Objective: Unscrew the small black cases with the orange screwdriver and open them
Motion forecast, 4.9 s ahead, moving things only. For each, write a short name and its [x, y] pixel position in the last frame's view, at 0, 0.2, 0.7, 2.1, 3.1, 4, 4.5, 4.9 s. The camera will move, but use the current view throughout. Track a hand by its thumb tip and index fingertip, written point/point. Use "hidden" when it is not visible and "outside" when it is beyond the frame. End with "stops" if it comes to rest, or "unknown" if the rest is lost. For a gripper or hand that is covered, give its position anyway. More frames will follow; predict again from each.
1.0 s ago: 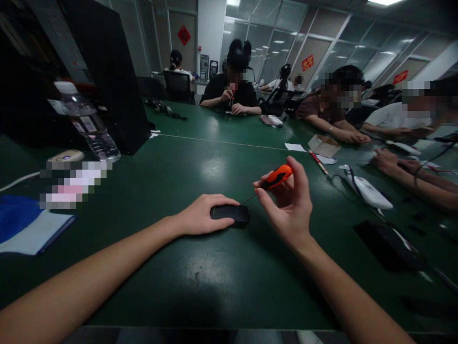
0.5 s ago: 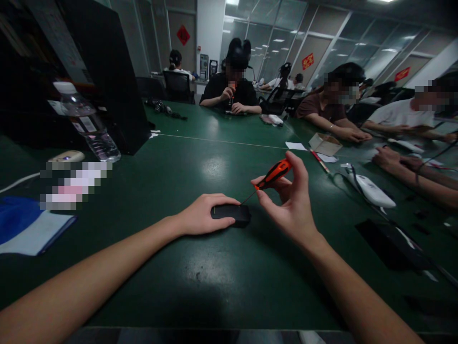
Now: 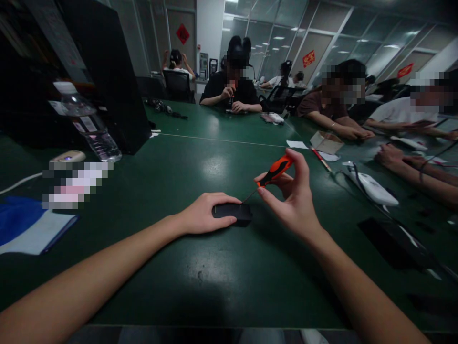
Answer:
orange and black screwdriver: [273, 173] [274, 172] [277, 179] [263, 188] [266, 192] [264, 190] [267, 192] [284, 193]
right hand: [257, 191]/[283, 150] [259, 190]/[284, 150] [260, 193]/[283, 159] [246, 209]/[272, 166] [250, 209]/[276, 175] [247, 209]/[272, 172] [248, 208]/[276, 178] [271, 192]/[295, 178]

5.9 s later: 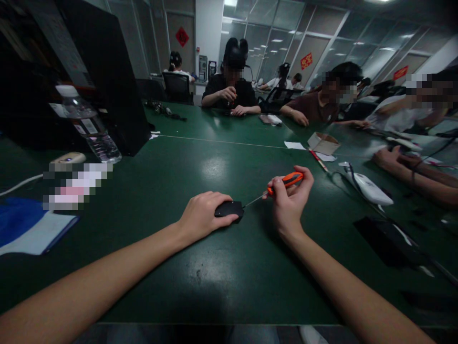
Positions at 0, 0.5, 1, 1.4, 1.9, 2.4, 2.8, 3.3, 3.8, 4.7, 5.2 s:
orange and black screwdriver: [280, 186] [270, 198] [251, 188] [283, 178] [274, 183] [268, 199] [266, 200] [261, 204] [250, 202] [240, 203] [245, 199]
small black case with green circuit board: [228, 211] [223, 202] [222, 202] [223, 202] [221, 203] [216, 202] [215, 200] [214, 200] [213, 200] [218, 205] [216, 204]
flat black case lid: [228, 207] [223, 199] [222, 199] [223, 199] [221, 200] [216, 199] [215, 197] [214, 197] [213, 197] [217, 202] [216, 200]
left hand: [236, 217]/[232, 202] [231, 206]/[226, 194] [231, 207]/[226, 194] [230, 207]/[226, 194] [229, 210]/[226, 196] [227, 209]/[222, 196] [225, 208]/[220, 193] [227, 207]/[220, 194] [227, 207]/[220, 194] [229, 212]/[226, 198] [220, 213]/[220, 197]
right hand: [274, 177]/[294, 169] [256, 199]/[277, 199] [249, 180]/[263, 175] [277, 172]/[298, 165] [264, 177]/[276, 178] [258, 205]/[267, 207] [256, 205]/[261, 204] [253, 203]/[259, 217] [242, 209]/[244, 209] [236, 207]/[235, 207] [243, 202]/[241, 200]

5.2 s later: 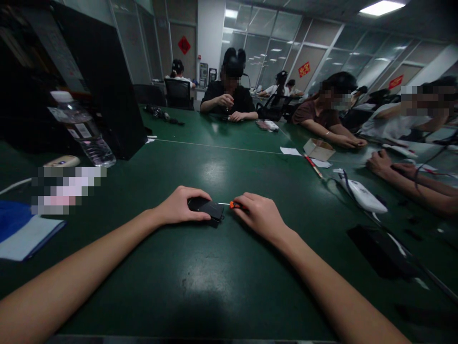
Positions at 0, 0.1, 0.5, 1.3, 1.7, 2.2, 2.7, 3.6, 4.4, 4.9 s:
orange and black screwdriver: [237, 205] [236, 206] [235, 206] [238, 206] [235, 208] [188, 240] stops
small black case with green circuit board: [207, 210] [209, 211] [209, 211] [210, 211] [210, 212] [209, 210] [210, 210] [209, 214] [209, 212] [220, 203]
flat black case lid: [207, 206] [209, 208] [209, 207] [211, 207] [210, 208] [210, 206] [211, 206] [213, 200] [214, 196] [206, 180]
left hand: [210, 219]/[212, 203] [212, 221]/[214, 204] [202, 216]/[205, 200] [206, 217]/[207, 202] [207, 217]/[208, 203] [207, 217]/[207, 202] [207, 218]/[207, 202] [202, 193]/[204, 196] [201, 189]/[202, 194] [196, 177]/[195, 185]
right hand: [235, 208]/[234, 206] [233, 209]/[230, 208] [232, 210]/[229, 210] [234, 209]/[235, 206] [234, 206]/[232, 207] [219, 221]/[218, 207] [220, 221]/[218, 207] [229, 203]/[225, 202] [225, 211]/[228, 186] [231, 213]/[229, 183]

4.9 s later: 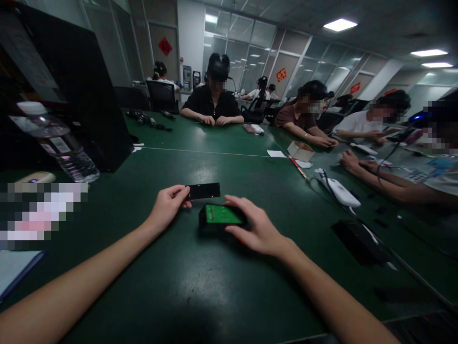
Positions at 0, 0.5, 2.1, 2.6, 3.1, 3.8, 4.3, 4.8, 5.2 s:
orange and black screwdriver: [189, 256] [189, 256] [189, 256] [189, 256] [189, 256] [189, 256] [189, 256] [189, 256] [206, 251]
small black case with green circuit board: [222, 217] [320, 200] [320, 200] [318, 200] [317, 200] [320, 204] stops
flat black case lid: [203, 191] [212, 207] hidden hidden hidden hidden hidden hidden hidden
small black case: [359, 243] [359, 243] [359, 243] [359, 243] [359, 243] [359, 243] [358, 241] [357, 240] [306, 232]
left hand: [193, 189]/[192, 197] [205, 201]/[204, 203] [210, 218]/[214, 221] [210, 219]/[213, 223] [209, 220]/[213, 223] [209, 220]/[213, 224] [209, 220]/[213, 223] [192, 225]/[209, 229] [196, 225]/[200, 230]
right hand: [231, 224]/[228, 194] [319, 200]/[326, 196] [321, 196]/[324, 194] [326, 197]/[321, 191] [320, 194]/[323, 190] [324, 167]/[325, 173] [304, 176]/[313, 187] [346, 233]/[359, 229] [309, 240]/[311, 229]

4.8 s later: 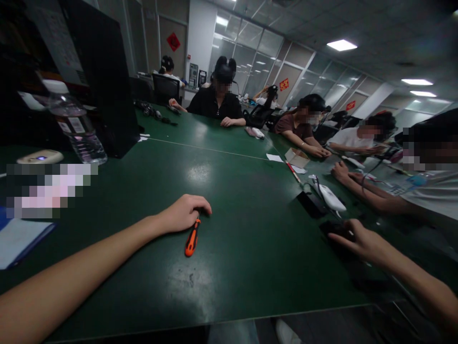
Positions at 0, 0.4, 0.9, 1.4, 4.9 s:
orange and black screwdriver: [192, 237] [208, 235] [238, 200] [265, 196] [254, 191]
small black case: [341, 237] [298, 225] [221, 220] [221, 219] [232, 222]
left hand: [195, 212]/[211, 217] [199, 212]/[202, 217] [208, 203]/[212, 201] [220, 226]/[223, 210] outside
right hand: [332, 231]/[343, 229] [300, 233]/[302, 224] [224, 207]/[226, 197] [264, 188]/[257, 192] [235, 198]/[252, 164]

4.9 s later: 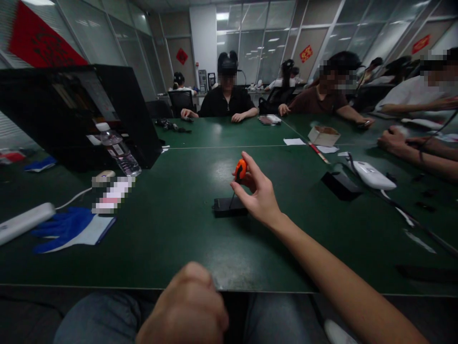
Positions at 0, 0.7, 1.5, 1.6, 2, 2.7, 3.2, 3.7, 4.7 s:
orange and black screwdriver: [239, 176] [242, 174] [254, 166] [254, 166] [255, 166] [251, 172] [249, 171] [244, 170] [283, 178]
left hand: outside/[234, 343] [237, 212]/[237, 198] [239, 211]/[242, 200] [238, 212]/[242, 201] [238, 211]/[242, 200] [238, 212]/[242, 202] [238, 213]/[241, 200] [237, 213]/[239, 200] [245, 213]/[243, 202]
right hand: [233, 185]/[241, 153] [236, 184]/[242, 154] [245, 176]/[255, 148] [245, 175]/[255, 147] [245, 176]/[256, 148] [244, 181]/[251, 152] [240, 181]/[247, 153] [237, 185]/[245, 156] [288, 152]/[286, 181]

